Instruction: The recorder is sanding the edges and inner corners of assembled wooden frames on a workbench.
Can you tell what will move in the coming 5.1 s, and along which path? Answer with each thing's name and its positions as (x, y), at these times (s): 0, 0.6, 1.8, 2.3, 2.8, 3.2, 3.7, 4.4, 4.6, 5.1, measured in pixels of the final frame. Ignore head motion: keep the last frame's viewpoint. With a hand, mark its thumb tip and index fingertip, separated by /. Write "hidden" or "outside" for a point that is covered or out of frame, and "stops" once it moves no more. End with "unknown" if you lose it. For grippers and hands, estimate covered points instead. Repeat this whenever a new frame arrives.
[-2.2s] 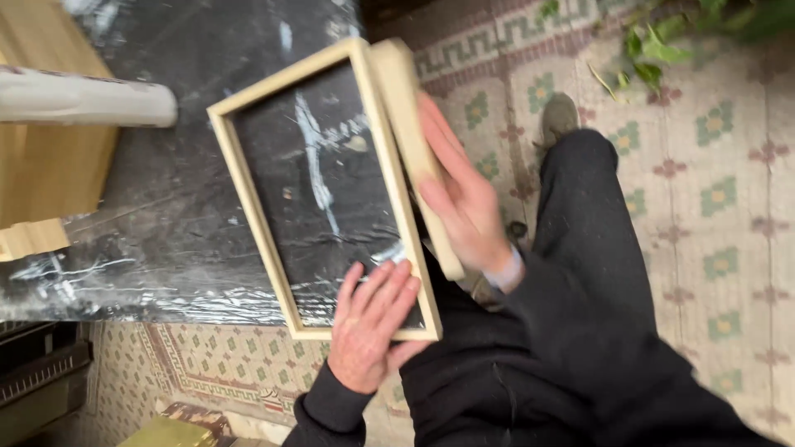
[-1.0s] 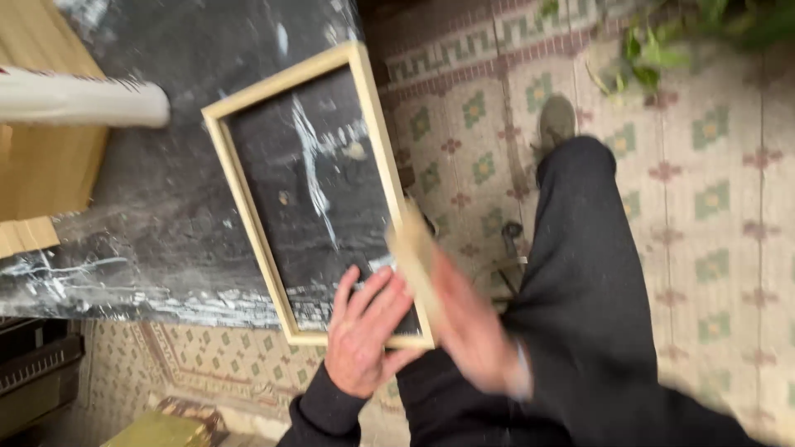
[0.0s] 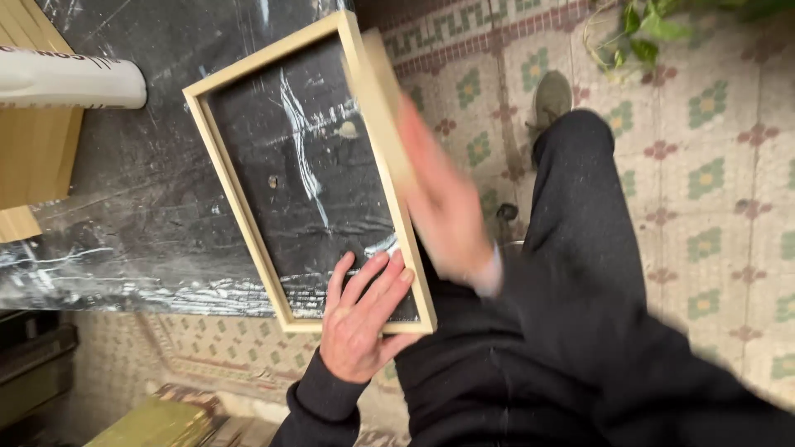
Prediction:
rectangular wooden frame: (309, 184) (323, 193) (331, 173) (321, 179) (326, 174) (326, 181) (326, 182) (328, 190) (337, 196) (363, 215)
wooden sanding block: (395, 143) (446, 257) (452, 249) (416, 170) (393, 78) (397, 104) (396, 83) (448, 316) (396, 33) (385, 79)
left hand: (422, 328)/(406, 269) (426, 343)/(413, 270) (428, 335)/(422, 267) (431, 328)/(417, 263) (434, 323)/(418, 260) (436, 330)/(419, 266) (433, 331)/(419, 267) (436, 334)/(423, 269) (438, 338)/(426, 272) (432, 320)/(439, 293)
right hand: (409, 184)/(405, 124) (437, 267)/(443, 213) (447, 273)/(465, 215) (411, 189)/(418, 115) (418, 192)/(420, 117) (395, 110)/(402, 40) (397, 92)/(405, 17) (437, 277)/(441, 209) (394, 27)/outside (373, 93)/(399, 3)

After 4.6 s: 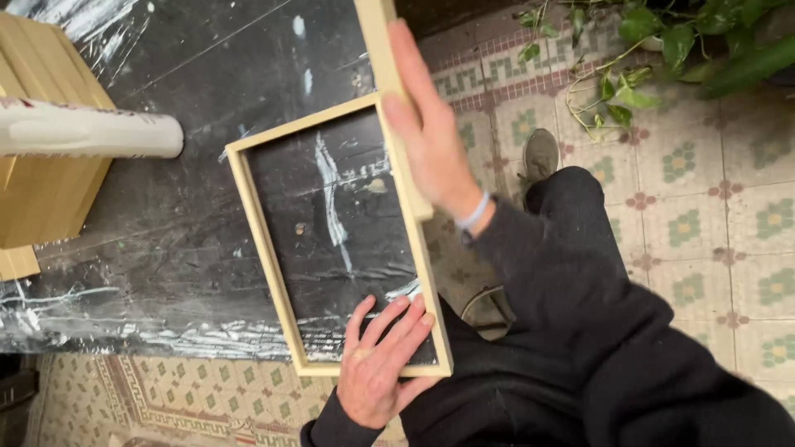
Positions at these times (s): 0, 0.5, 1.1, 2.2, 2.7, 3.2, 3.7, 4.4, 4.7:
rectangular wooden frame: (338, 242) (369, 259) (360, 258) (353, 267) (333, 284) (325, 282) (331, 305) (332, 246) (332, 246)
wooden sanding block: (395, 99) (389, 140) (371, 98) (395, 150) (383, 98) outside (564, 220) (644, 251) (640, 266)
left hand: (440, 378)/(425, 313) (432, 360)/(438, 333) (433, 341)/(426, 327) (434, 342)/(434, 328) (423, 350)/(425, 342) (417, 365)/(418, 350) (432, 383)/(430, 370) (388, 143)/(345, 64) (452, 391)/(435, 272)
right hand: (394, 95)/(403, 29) (379, 154)/(399, 76) (359, 126)/(394, 59) (395, 161)/(401, 98) (397, 146)/(395, 81) (399, 0)/outside (570, 226)/(569, 181) (648, 266)/(658, 207) (645, 282)/(656, 222)

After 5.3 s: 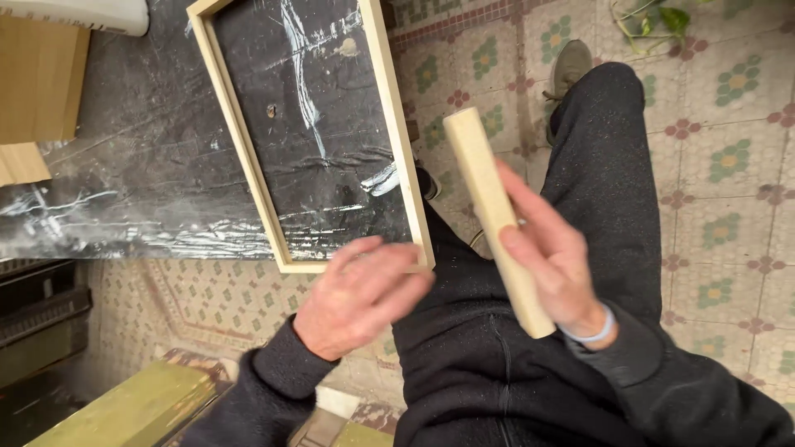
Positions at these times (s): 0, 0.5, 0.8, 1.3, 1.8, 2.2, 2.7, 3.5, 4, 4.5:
rectangular wooden frame: (314, 130) (307, 124) (304, 125) (345, 118) (352, 110) (354, 108) (347, 108) (352, 106) (363, 111) (362, 104)
wooden sanding block: (499, 223) (494, 231) (472, 230) (431, 188) (398, 135) (406, 152) (425, 251) (421, 269) (417, 259) (423, 137)
left hand: (406, 303)/(431, 287) (399, 278)/(399, 264) (397, 286)/(395, 268) (416, 267)/(394, 198) (435, 261)/(410, 186) (434, 257)/(407, 185) (430, 262)/(397, 189) (431, 264)/(407, 197) (435, 262)/(413, 194) (432, 269)/(409, 201)
right hand: (504, 230)/(509, 167) (516, 249)/(509, 183) (485, 245)/(491, 180) (428, 211)/(444, 138) (376, 142)/(404, 56) (395, 173)/(418, 91) (416, 261)/(442, 191) (422, 288)/(424, 228) (419, 285)/(406, 236) (403, 143)/(430, 53)

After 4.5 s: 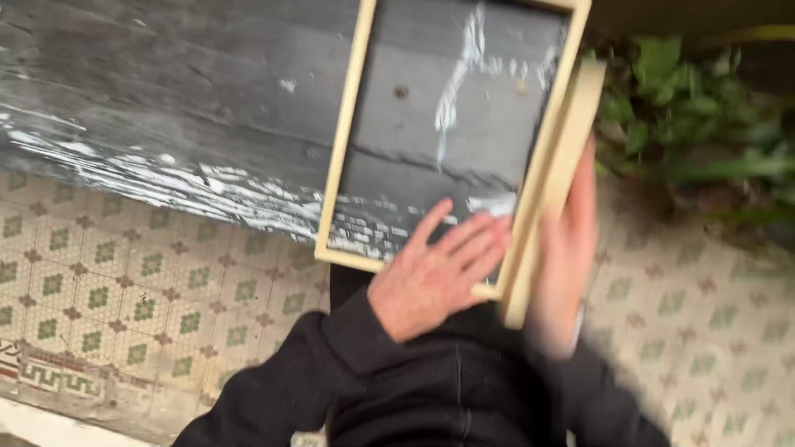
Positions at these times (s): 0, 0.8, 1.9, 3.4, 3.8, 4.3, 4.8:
rectangular wooden frame: (445, 130) (435, 133) (429, 141) (429, 140) (424, 127) (425, 117) (439, 106)
wooden sanding block: (554, 192) (519, 284) (649, 121) (600, 282) (587, 264) (575, 260) (578, 272)
left hand: (481, 304)/(505, 239) (479, 310)/(504, 241) (471, 319)/(501, 243) unknown
right hand: (548, 192)/(587, 135) (511, 294)/(543, 234) (679, 98)/(680, 80) (606, 288)/(615, 250) (590, 274)/(597, 233) (579, 261)/(585, 220) (583, 274)/(593, 231)

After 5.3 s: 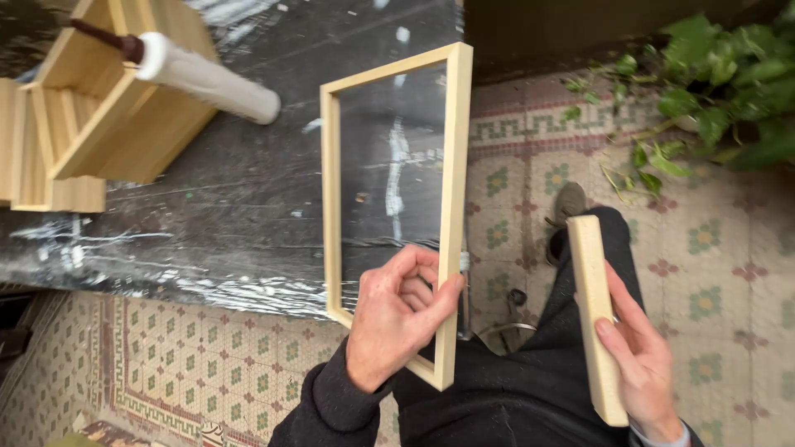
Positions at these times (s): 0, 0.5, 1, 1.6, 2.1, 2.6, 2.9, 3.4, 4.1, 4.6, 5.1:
rectangular wooden frame: (395, 205) (396, 213) (391, 213) (404, 231) (404, 236) (394, 242) (381, 246) (387, 238) (383, 246) (375, 244) (376, 241)
wooden sanding block: (598, 320) (603, 318) (622, 327) (558, 333) (512, 359) (500, 357) (504, 349) (530, 326) (505, 311) (493, 204) (491, 193)
left hand: (460, 287)/(450, 278) (477, 258)/(457, 248) (382, 107)/(382, 81) (296, 256)/(288, 253) (292, 264)/(284, 261) (299, 261)/(284, 252) (481, 362)/(480, 310) (487, 344)/(485, 288) (483, 350)/(473, 277) stops
right hand: (599, 323)/(608, 271) (606, 328)/(615, 276) (624, 337)/(636, 280) (568, 346)/(589, 291) (510, 373)/(530, 318) (496, 371)/(519, 316) (499, 364)/(521, 310) (534, 336)/(552, 286) (496, 315)/(523, 262) (484, 238)/(514, 181) (483, 218)/(513, 162)

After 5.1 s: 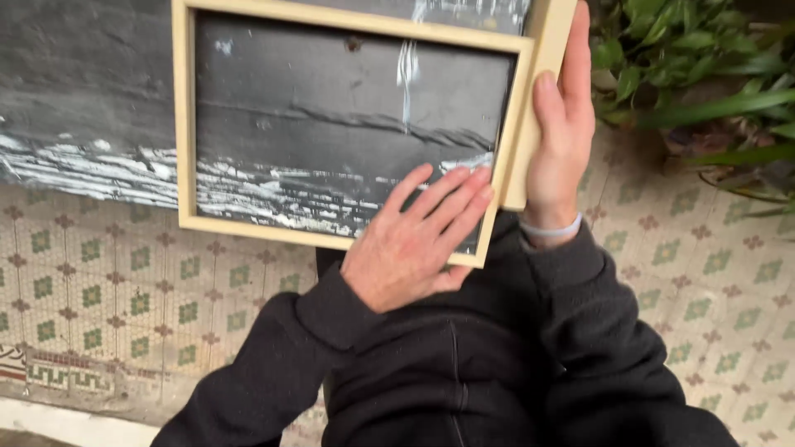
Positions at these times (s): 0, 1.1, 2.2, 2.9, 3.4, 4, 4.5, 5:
rectangular wooden frame: (348, 130) (338, 128) (343, 148) (333, 153) (337, 158) (337, 158) (333, 141) (350, 145)
wooden sanding block: (538, 93) (525, 111) (517, 280) outside (617, 221) (627, 252) (526, 182) (546, 123)
left hand: (465, 278)/(483, 191) (465, 268)/(479, 189) (469, 278)/(483, 200) (468, 279)/(475, 195) (475, 287)/(486, 249) (522, 71)/outside (468, 288)/(495, 211) (463, 285)/(504, 217)
right hand: (531, 122)/(568, 59) (520, 143)/(555, 77) (506, 269)/(538, 203) (545, 11)/outside (620, 236)/(637, 200) (628, 264)/(650, 223) (545, 196)/(548, 137) (540, 148)/(577, 80)

